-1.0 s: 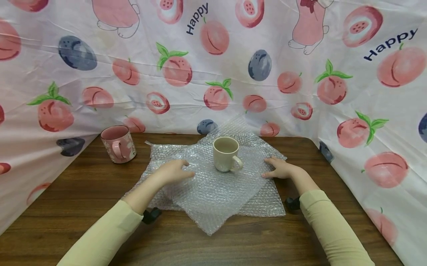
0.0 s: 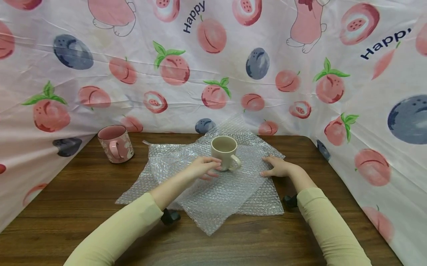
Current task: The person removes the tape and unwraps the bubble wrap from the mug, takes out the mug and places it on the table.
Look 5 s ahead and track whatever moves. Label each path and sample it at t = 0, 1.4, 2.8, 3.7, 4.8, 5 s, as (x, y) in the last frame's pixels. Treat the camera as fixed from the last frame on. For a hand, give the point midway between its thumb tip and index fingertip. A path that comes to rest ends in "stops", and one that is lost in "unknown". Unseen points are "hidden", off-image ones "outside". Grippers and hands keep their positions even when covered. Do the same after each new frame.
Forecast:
left hand: (213, 163) (227, 165) (225, 165) (216, 162) (210, 163) (209, 162)

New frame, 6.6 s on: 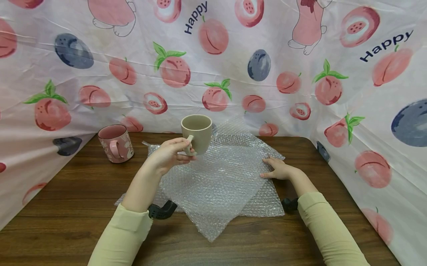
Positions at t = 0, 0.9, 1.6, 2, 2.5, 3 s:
beige ceramic mug: (197, 134) (166, 124) (135, 120) (118, 118) (95, 119) (79, 122)
left hand: (184, 144) (154, 134) (127, 129) (111, 129) (91, 129) (79, 130)

